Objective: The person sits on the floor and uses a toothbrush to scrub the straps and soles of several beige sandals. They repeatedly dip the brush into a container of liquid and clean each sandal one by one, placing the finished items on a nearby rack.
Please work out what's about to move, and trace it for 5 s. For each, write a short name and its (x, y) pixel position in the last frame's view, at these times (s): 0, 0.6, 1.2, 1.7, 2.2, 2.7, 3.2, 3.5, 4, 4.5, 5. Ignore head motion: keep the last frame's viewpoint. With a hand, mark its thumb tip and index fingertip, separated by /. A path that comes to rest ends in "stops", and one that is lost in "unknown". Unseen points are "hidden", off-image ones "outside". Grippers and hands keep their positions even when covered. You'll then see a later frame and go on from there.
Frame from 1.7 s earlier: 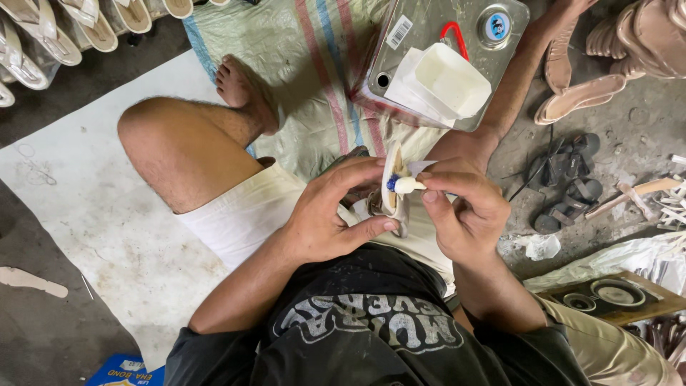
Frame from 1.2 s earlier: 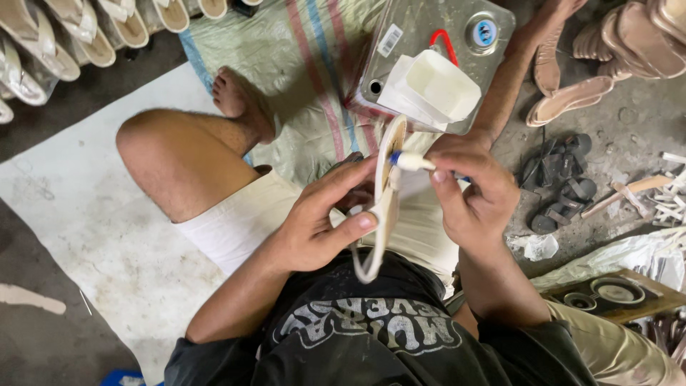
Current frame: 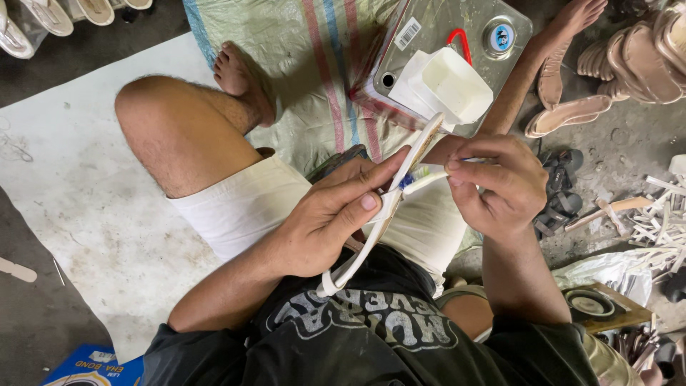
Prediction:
white and blue toothbrush: (437, 176) (422, 195) (426, 154) (474, 95) (501, 114) (421, 173) (421, 172) (416, 186) (401, 220) (408, 217) (400, 216)
beige strappy sandal with tan sole: (386, 206) (383, 199) (369, 196) (351, 182) (361, 169) (385, 174) (383, 179) (383, 172) (370, 155) (365, 153) (362, 148)
left hand: (375, 200)/(400, 154) (370, 191)/(393, 142) (350, 172)/(372, 139) (336, 144)/(373, 149) (344, 146)/(363, 152) (364, 161)/(380, 175) (365, 166)/(381, 179) (363, 161)/(382, 172) (351, 150)/(368, 165) (345, 150)/(365, 157) (342, 144)/(363, 150)
right hand: (449, 168)/(454, 167) (429, 190)/(435, 186) (434, 163)/(435, 159) (476, 94)/(470, 87) (505, 120)/(505, 119) (429, 180)/(428, 170) (434, 178)/(430, 167) (421, 186)/(423, 180) (408, 215)/(409, 212) (417, 208)/(418, 206) (409, 210)/(409, 205)

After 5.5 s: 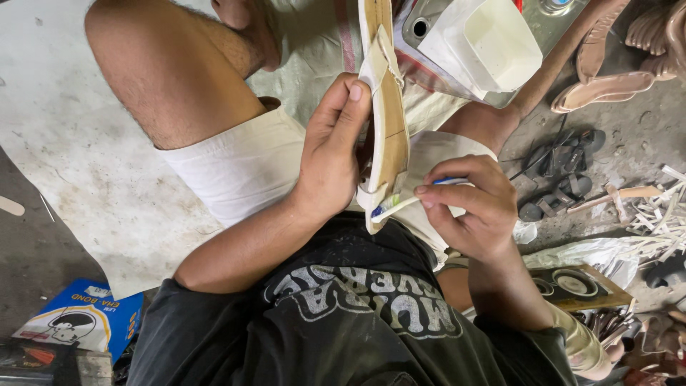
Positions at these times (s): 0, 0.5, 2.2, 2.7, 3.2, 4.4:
white and blue toothbrush: (416, 198) (425, 128) (481, 12) (495, 43) (510, 46) (544, 101)
beige strappy sandal with tan sole: (385, 109) (390, 120) outside hidden hidden hidden
left hand: (358, 89)/(377, 108) (356, 86)/(388, 94) outside unknown
right hand: (422, 192)/(425, 189) (441, 136)/(441, 125) (434, 39)/(451, 31) (456, 46)/(471, 52) (468, 54)/(487, 54) (471, 161)/(491, 132)

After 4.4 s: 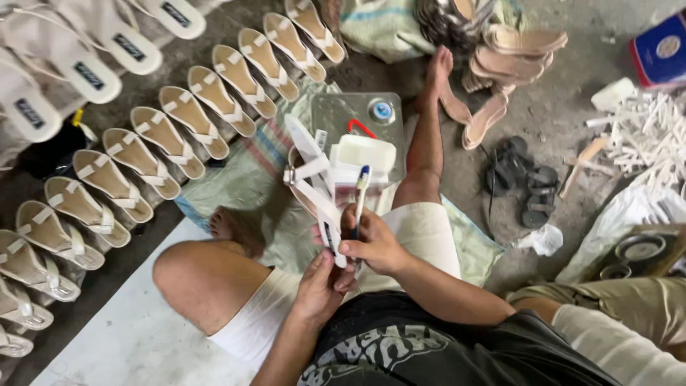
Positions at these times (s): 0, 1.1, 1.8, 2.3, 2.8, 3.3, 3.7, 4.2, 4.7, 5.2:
white and blue toothbrush: (360, 202) (405, 198) (399, 168) (403, 199) (368, 235) (370, 249) (368, 251) (371, 251) (371, 238) (371, 235)
beige buckled sandal with tan sole: (317, 193) (308, 244) (329, 244) (331, 231) (329, 235) (334, 240) (338, 244) (340, 245) (346, 252) (333, 260)
left hand: (325, 253)/(343, 259) (329, 265)/(292, 224) (350, 267)/(313, 232) (349, 249)/(315, 225) (350, 255)/(335, 243) (349, 260)/(329, 244) (350, 263)/(325, 242) (356, 279)/(329, 237) (351, 288)/(334, 230) (326, 267)/(332, 225)
right hand: (345, 248)/(353, 228) (408, 207)/(410, 196) (410, 177)/(404, 173) (415, 205)/(409, 197) (377, 239)/(373, 232) (374, 247)/(372, 241) (373, 251)/(370, 245) (376, 248)/(374, 242) (376, 234)/(375, 230) (376, 231)/(374, 225)

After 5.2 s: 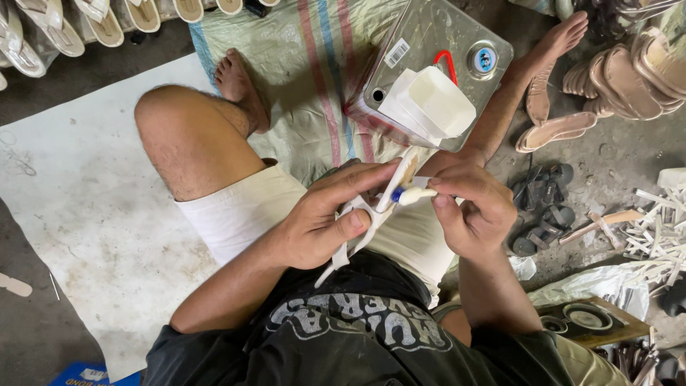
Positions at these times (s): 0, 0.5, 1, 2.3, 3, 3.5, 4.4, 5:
white and blue toothbrush: (429, 193) (422, 192) (420, 195) (467, 193) (472, 135) (476, 116) (429, 172) (415, 200)
beige buckled sandal with tan sole: (377, 212) (373, 213) (370, 210) (405, 112) (335, 158) (349, 167) (389, 190) (387, 163)
left hand: (368, 220)/(393, 164) (369, 199)/(391, 147) (362, 186)/(377, 134) (330, 139)/(349, 113) (330, 172)/(353, 169) (331, 165)/(361, 164) (365, 197)/(394, 214) (363, 192)/(387, 165)
right hand: (437, 191)/(438, 184) (431, 191)/(434, 183) (434, 191)/(438, 185) (418, 212)/(412, 186) (478, 151)/(479, 140) (487, 134)/(483, 127) (434, 176)/(437, 168) (422, 199)/(425, 196)

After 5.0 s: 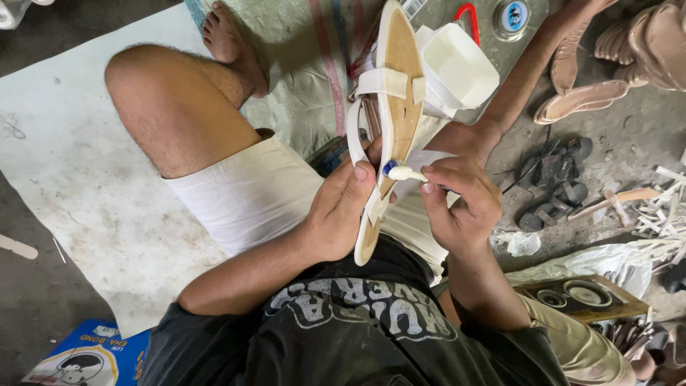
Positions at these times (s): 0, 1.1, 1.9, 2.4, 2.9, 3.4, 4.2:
white and blue toothbrush: (420, 177) (413, 193) (410, 191) (406, 201) (404, 218) (486, 178) (473, 70)
beige buckled sandal with tan sole: (390, 134) (384, 125) (368, 120) (348, 111) (351, 110) (393, 125) (377, 136)
left hand: (361, 169)/(390, 136) (354, 159)/(400, 145) (344, 161)/(372, 120) (335, 151)/(347, 105) (329, 140)/(354, 106) (390, 166)/(380, 135) (385, 159)/(357, 115)
right hand: (428, 176)/(432, 172) (422, 193)/(426, 186) (419, 194)/(424, 188) (416, 205)/(417, 196) (411, 217)/(417, 208) (440, 165)/(458, 161) (484, 88)/(482, 74)

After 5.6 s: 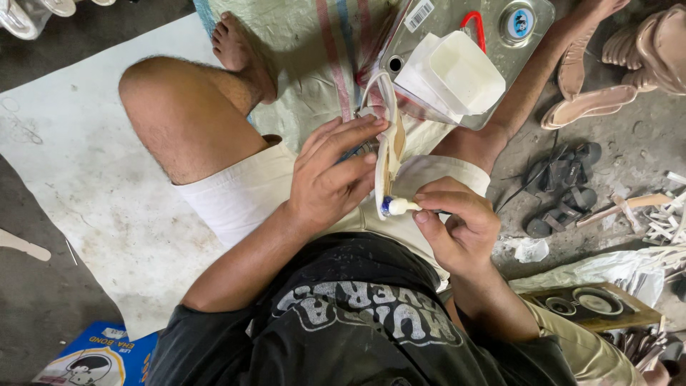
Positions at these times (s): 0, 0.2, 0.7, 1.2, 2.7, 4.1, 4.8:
white and blue toothbrush: (416, 207) (418, 205) (452, 147) (444, 164) (495, 70) (426, 185) (414, 208)
beige buckled sandal with tan sole: (386, 150) (392, 157) (395, 176) (386, 190) (364, 168) (387, 162) (386, 156)
left hand: (383, 173)/(369, 157) (385, 179)/(375, 140) (377, 194)/(399, 141) (372, 191)/(397, 138) (339, 135)/(369, 137) (365, 153)/(382, 174) (365, 147)/(384, 164)
right hand: (420, 211)/(423, 201) (421, 209)/(427, 198) (453, 159)/(462, 144) (449, 164)/(456, 159) (501, 81)/(502, 73) (433, 184)/(435, 176) (418, 205)/(424, 199)

